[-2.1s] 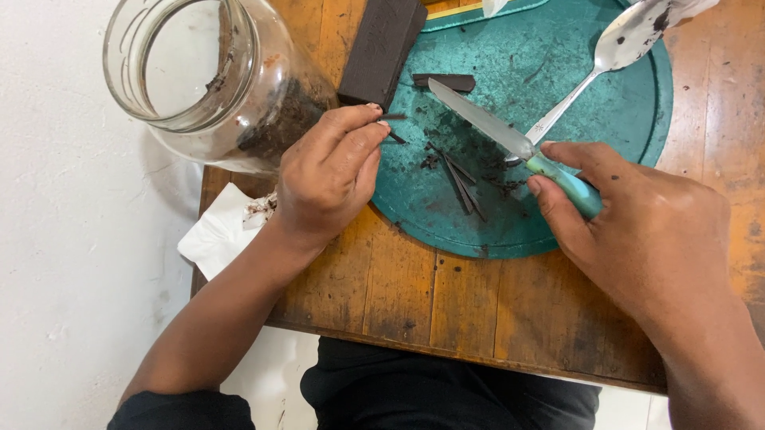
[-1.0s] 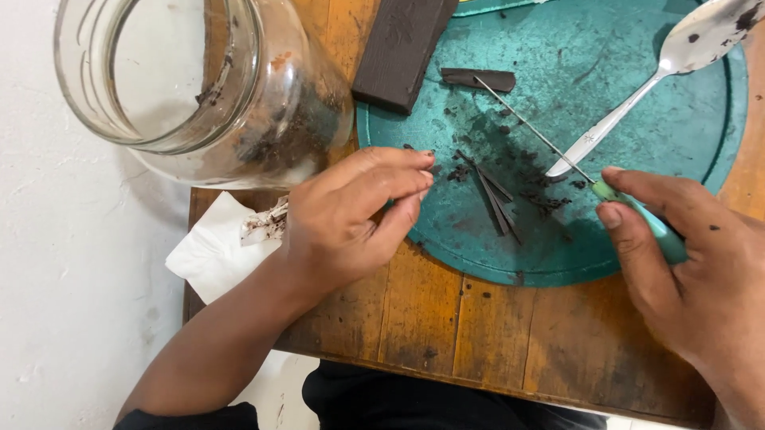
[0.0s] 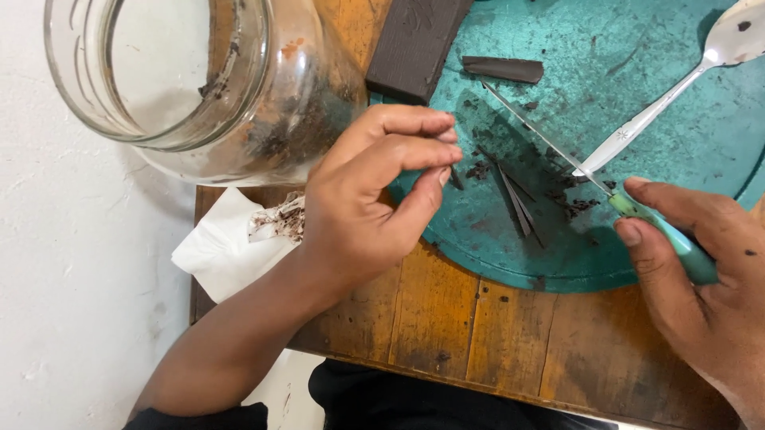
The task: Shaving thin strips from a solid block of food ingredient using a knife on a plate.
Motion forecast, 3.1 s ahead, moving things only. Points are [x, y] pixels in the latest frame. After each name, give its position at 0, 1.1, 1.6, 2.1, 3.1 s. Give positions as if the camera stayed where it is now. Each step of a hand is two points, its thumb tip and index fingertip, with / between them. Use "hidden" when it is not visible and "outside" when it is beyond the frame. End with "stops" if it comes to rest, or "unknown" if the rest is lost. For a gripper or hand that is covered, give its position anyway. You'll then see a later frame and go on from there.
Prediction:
long thin chocolate sliver: [454, 176] [461, 179] [448, 199] [441, 166] [441, 166]
short thin chocolate sliver: hidden [432, 150] [439, 147] [482, 225] [485, 238]
left hand: [442, 165]/[456, 157] [440, 171]/[430, 178] [420, 161]/[425, 147] [468, 230]/[458, 225] [464, 242]/[463, 244]
right hand: [626, 230]/[635, 185] [624, 233]/[635, 186] [632, 222]/[637, 186] [642, 217]/[653, 177] [665, 253]/[656, 207]

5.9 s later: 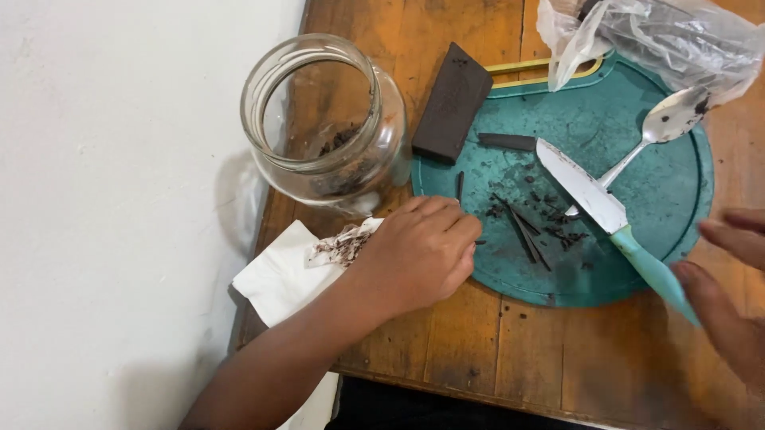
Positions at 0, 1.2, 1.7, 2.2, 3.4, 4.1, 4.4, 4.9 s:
knife with teal handle: [612, 227] [555, 308] [537, 308] [541, 310] [531, 288] [531, 288] [534, 300] [531, 301]
short thin chocolate sliver: [479, 242] [482, 231] hidden hidden hidden hidden [477, 220] [474, 226]
left hand: [467, 244]/[463, 244] [473, 234]/[467, 233] [473, 238]/[470, 236] [472, 234]/[469, 237] [461, 245]/[472, 234] [466, 240]/[468, 223] [467, 237]/[473, 227] [458, 236]/[463, 231]
right hand: [691, 264]/[711, 218] [576, 340]/[586, 318] [556, 342]/[556, 321] [560, 348]/[561, 328] [545, 312]/[544, 303] [554, 309]/[547, 302] [552, 326]/[551, 314] [550, 322]/[551, 316]

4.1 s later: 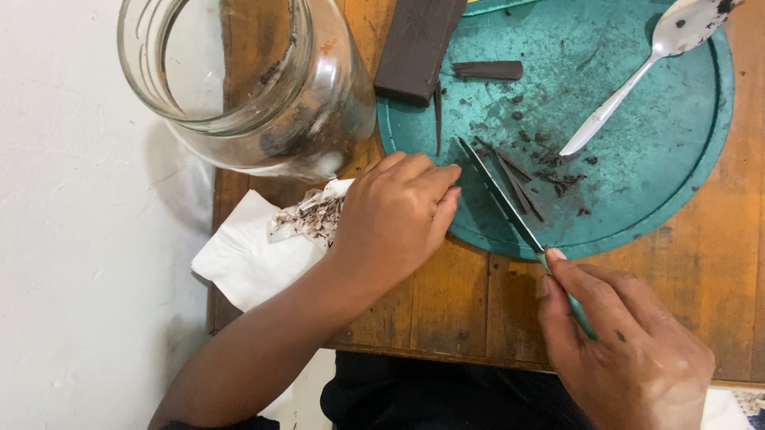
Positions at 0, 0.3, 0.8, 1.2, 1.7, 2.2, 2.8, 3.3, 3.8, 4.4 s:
left hand: [454, 193]/[455, 172] [455, 189]/[461, 176] [445, 189]/[449, 182] [443, 192]/[435, 199] [444, 192]/[437, 198] [447, 189]/[438, 198] [451, 189]/[441, 195] [453, 187]/[444, 186] stops
right hand: [558, 263]/[551, 257] [557, 283]/[555, 270] [554, 278]/[554, 271] [547, 272]/[545, 256] [533, 264]/[537, 249] [548, 277]/[543, 261] [550, 275]/[543, 258] [544, 268]/[543, 251] [540, 268]/[540, 254] [540, 262]/[539, 247]

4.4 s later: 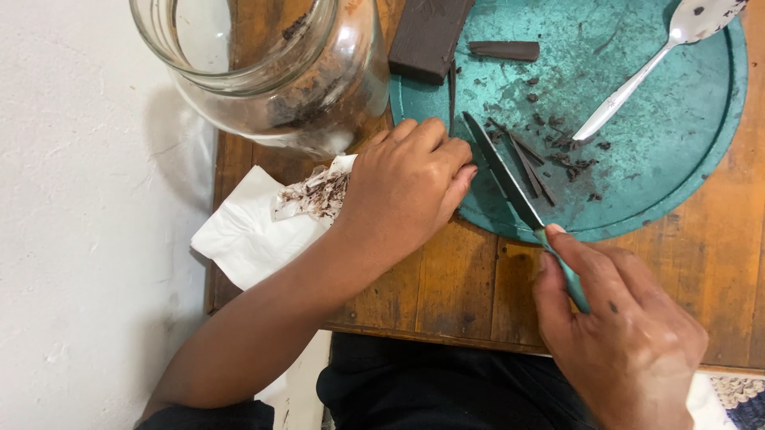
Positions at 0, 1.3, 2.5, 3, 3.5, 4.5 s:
knife with teal handle: [530, 217] [535, 233] [534, 222] [535, 220] [537, 232] [545, 233]
left hand: [468, 170]/[454, 165] [477, 164]/[454, 164] [458, 175]/[457, 176] [469, 171]/[462, 184] [459, 173]/[459, 187] [450, 165]/[440, 164]
right hand: [552, 245]/[552, 229] [556, 260]/[558, 243] [553, 251]/[558, 234] [550, 251]/[559, 231] [560, 257]/[561, 242] [567, 255]/[570, 247]

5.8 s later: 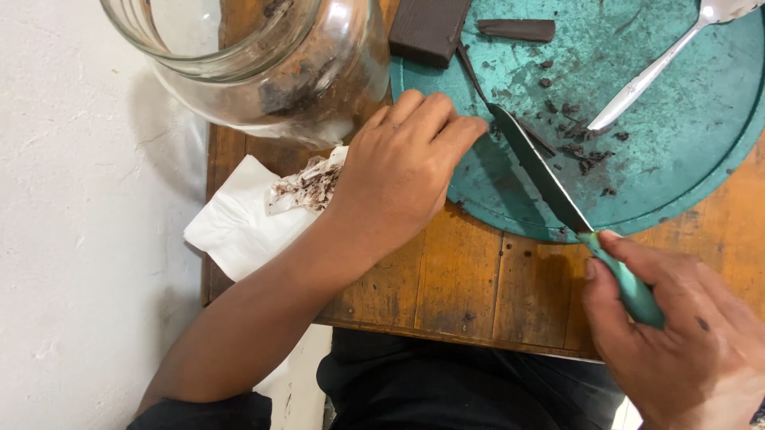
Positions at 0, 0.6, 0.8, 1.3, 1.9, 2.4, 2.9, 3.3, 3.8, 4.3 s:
knife with teal handle: [576, 221] [631, 211] [651, 204] [636, 200] [615, 219] [609, 220] [609, 218] [615, 219] [621, 212] [617, 212]
long thin chocolate sliver: [472, 75] [524, 79] stops
left hand: [451, 126]/[473, 129] [465, 162]/[510, 122] [491, 153]/[475, 153] [514, 141]/[492, 136] [509, 123]/[493, 128] [509, 120]/[492, 121] [513, 120]/[500, 113] [500, 142]/[547, 85] [519, 179]/[520, 113] [520, 181]/[543, 97]
right hand: [599, 255]/[611, 237] [652, 251]/[671, 228] [667, 246]/[693, 217] [653, 237]/[674, 223] [633, 252]/[655, 241] [627, 252]/[649, 242] [632, 243]/[648, 240] [635, 242]/[651, 238] [648, 239]/[660, 228] [644, 236]/[657, 234]

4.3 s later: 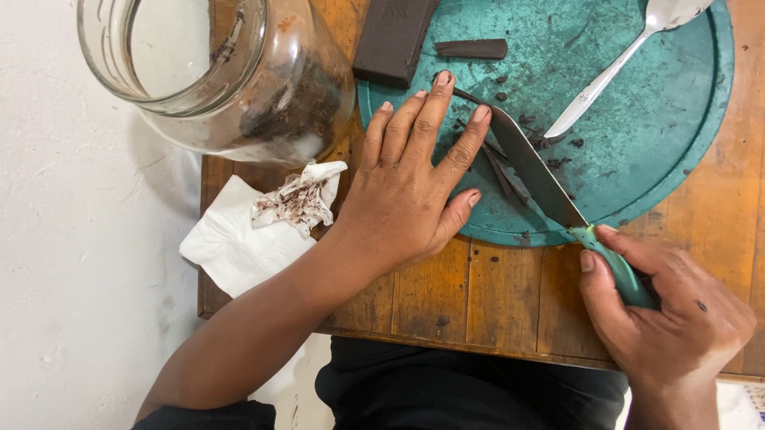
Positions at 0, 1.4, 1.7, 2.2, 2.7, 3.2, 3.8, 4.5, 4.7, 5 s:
knife with teal handle: [570, 216] [571, 214] [571, 214] [583, 210] [586, 207] [594, 204] [606, 201] stops
tapered chocolate strips: [500, 172] [500, 172] [500, 172] [500, 172] [500, 172] [500, 172] [500, 172] [491, 171] [487, 170] [482, 169]
left hand: [478, 190]/[485, 113] [457, 215]/[453, 175] [452, 213]/[425, 203] [480, 202]/[500, 173] [482, 202]/[502, 178] [503, 177]/[488, 182] [508, 185]/[505, 176] [518, 179]/[511, 192] [523, 173]/[512, 194] [500, 171]/[516, 164]
right hand: [596, 239]/[607, 236] [596, 238]/[608, 233] [597, 239]/[608, 234] [602, 239]/[623, 226] [609, 237]/[626, 227] [614, 235]/[636, 224] [625, 238]/[648, 225] stops

